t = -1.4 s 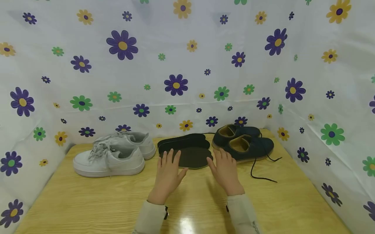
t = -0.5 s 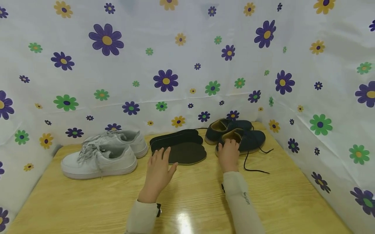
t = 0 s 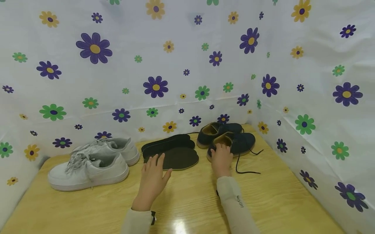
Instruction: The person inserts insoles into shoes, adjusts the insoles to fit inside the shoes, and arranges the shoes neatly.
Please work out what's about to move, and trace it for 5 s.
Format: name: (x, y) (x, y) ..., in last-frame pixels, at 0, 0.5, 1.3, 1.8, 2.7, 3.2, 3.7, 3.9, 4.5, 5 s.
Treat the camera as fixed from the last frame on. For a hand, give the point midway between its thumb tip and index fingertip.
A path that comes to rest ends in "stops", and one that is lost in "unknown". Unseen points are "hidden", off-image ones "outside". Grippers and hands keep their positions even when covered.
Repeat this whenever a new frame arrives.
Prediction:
navy lace-up shoe: (234, 144) (232, 147) (227, 152) (221, 159) (215, 177) (213, 182) (214, 188) stops
left hand: (164, 159) (163, 158) (161, 158) (162, 164) (166, 175) (166, 174) (175, 178) (178, 181) (162, 159) (158, 162)
right hand: (206, 145) (203, 148) (200, 157) (202, 172) (208, 200) (210, 204) (216, 210) (218, 213) (218, 213) (216, 211)

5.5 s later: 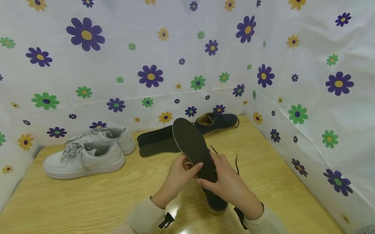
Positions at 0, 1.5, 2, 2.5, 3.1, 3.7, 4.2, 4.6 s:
navy lace-up shoe: (216, 198) (213, 179) (215, 177) (212, 174) (209, 173) (211, 174) (209, 173) (207, 172)
dark olive insole: (195, 150) (238, 173) (244, 198) (229, 195) (217, 194) (213, 180) (211, 178) (208, 174)
left hand: (194, 157) (204, 165) (206, 163) (205, 164) (203, 165) (204, 166) (202, 165) (201, 165)
right hand: (198, 162) (231, 165) (234, 191) (216, 183) (206, 176) (204, 189) (207, 189) (208, 183)

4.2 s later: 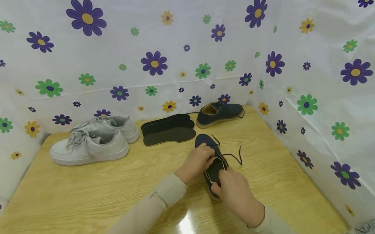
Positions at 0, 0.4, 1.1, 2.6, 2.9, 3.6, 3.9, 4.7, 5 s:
left hand: (206, 156) (204, 156) (206, 155) (211, 156) (209, 150) (200, 114) (200, 118) (198, 118) (196, 116)
right hand: (210, 180) (212, 174) (207, 168) unknown

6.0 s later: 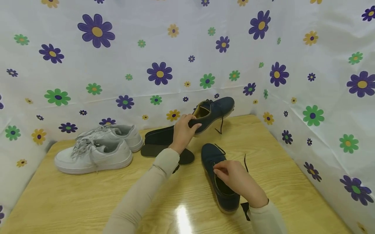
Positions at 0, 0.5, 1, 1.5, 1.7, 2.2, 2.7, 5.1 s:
navy lace-up shoe: (218, 175) (213, 172) (207, 171) (194, 175) (191, 177) (180, 185) stops
navy lace-up shoe: (212, 112) (214, 102) (201, 104) (174, 139) (170, 158) (169, 188) (172, 194) (175, 187)
dark olive insole: (156, 151) (156, 151) (156, 151) (156, 151) (156, 151) (156, 151) (156, 151) (164, 156)
black insole: (160, 140) (160, 140) (160, 140) (160, 140) (160, 140) (160, 140) (160, 140) (172, 145)
left hand: (193, 122) (193, 112) (181, 119) (166, 164) (163, 183) (168, 213) (179, 219) (144, 151)
right hand: (206, 168) (204, 170) (203, 172) (201, 175) (200, 174) (184, 188) (185, 196) (181, 208)

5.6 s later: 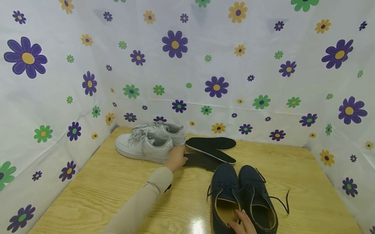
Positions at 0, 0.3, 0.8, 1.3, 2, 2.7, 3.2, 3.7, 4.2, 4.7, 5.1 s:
navy lace-up shoe: (226, 196) (226, 196) (227, 196) (229, 216) (229, 216) (229, 216) (229, 216) (229, 216) (230, 197) stops
dark olive insole: (202, 161) (199, 158) (192, 158) (209, 164) (226, 175) (231, 196) (236, 188) (244, 182) (256, 203) (249, 218) (237, 213)
left hand: (181, 154) (180, 152) (175, 154) (192, 168) (215, 198) (203, 177) (215, 177) (216, 161) (220, 189) stops
right hand: (218, 221) (218, 220) (217, 217) (222, 184) (220, 174) (220, 188) (222, 180) (233, 176) (247, 198) (242, 225) (232, 216)

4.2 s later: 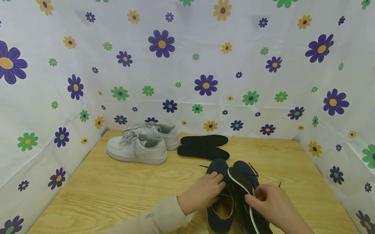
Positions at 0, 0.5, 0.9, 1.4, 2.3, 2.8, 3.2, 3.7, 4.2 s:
dark olive insole: (247, 198) (240, 214) (228, 209) (226, 221) (221, 205) (218, 211) (220, 202) (221, 201) (217, 200)
right hand: (239, 194) (235, 220) (225, 212) (217, 202) (210, 217) (210, 202) (207, 209) (209, 209) (207, 200)

